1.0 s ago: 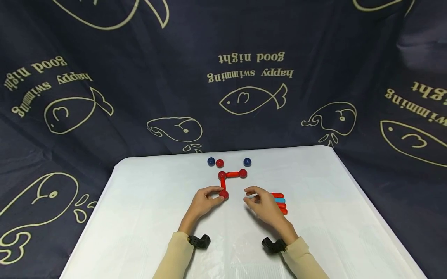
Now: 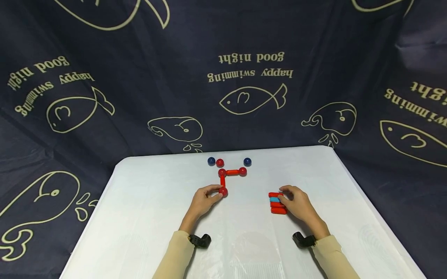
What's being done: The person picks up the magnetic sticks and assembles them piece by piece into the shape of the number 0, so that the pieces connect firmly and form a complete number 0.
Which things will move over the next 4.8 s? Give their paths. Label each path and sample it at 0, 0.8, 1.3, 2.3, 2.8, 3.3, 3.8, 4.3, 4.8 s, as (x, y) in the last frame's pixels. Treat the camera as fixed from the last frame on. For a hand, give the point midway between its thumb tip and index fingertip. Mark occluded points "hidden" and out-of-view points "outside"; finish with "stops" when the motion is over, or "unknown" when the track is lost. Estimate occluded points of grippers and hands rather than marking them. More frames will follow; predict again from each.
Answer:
red magnetic stick: (276, 195) (275, 194) (275, 189) (253, 191) (245, 192) (239, 192) (235, 193) stops
right hand: (281, 194) (280, 196) (279, 191) (257, 193) (248, 194) (242, 195) (237, 196) stops

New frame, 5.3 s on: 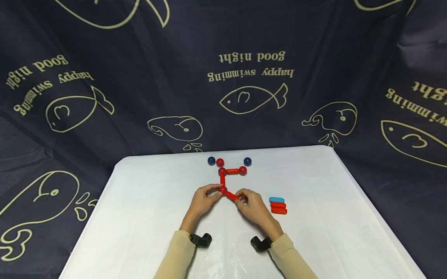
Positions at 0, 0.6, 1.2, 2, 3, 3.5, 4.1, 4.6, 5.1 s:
red magnetic stick: (233, 198) (226, 200) stops
right hand: (236, 200) (229, 207) (225, 208) (225, 207) (230, 199) (226, 178) (223, 160) stops

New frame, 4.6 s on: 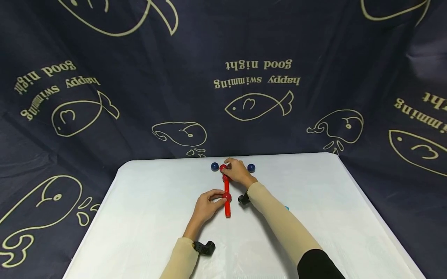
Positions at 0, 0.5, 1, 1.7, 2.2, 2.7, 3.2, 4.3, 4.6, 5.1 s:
red magnetic ball: (223, 168) (225, 168) (230, 165) (235, 191) (237, 207) (233, 218) (231, 223) stops
right hand: (224, 166) (224, 167) (230, 165) (236, 191) (238, 208) (234, 221) (232, 225) (234, 222) (242, 219) (267, 216)

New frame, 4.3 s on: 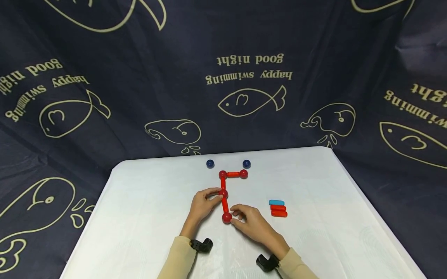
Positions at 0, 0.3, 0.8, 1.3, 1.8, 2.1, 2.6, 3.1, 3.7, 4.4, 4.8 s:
red magnetic stick: (279, 214) (279, 214) (279, 214) (278, 213) (278, 215) (276, 216) (266, 216) (261, 215) (257, 212) (252, 209) (249, 208)
right hand: (230, 218) (238, 215) (262, 211) (276, 212) (277, 217) (275, 217) (264, 218) (260, 217) (255, 214) (250, 212) (247, 211)

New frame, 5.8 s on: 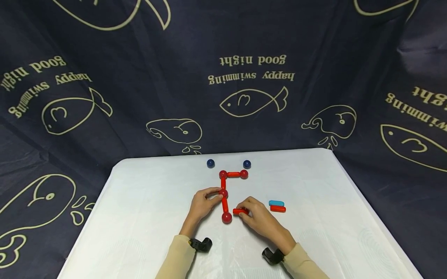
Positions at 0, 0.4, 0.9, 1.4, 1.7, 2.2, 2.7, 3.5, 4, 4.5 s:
right hand: (238, 214) (236, 218) (236, 219) (237, 216) (237, 203) (241, 181) (244, 168) (248, 162) stops

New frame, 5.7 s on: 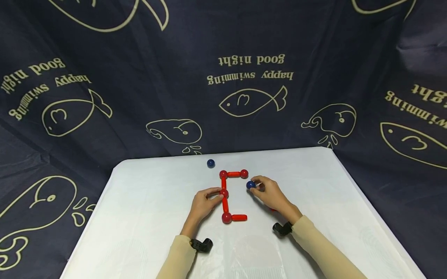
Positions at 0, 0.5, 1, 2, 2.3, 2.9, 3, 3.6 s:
dark blue magnetic ball: (251, 185) (252, 198) (252, 204) (253, 214) stops
left hand: (223, 194) (221, 199) (228, 216) stops
right hand: (251, 186) (254, 199) (253, 205) (252, 216) (252, 217) (265, 208) (269, 205) (276, 200)

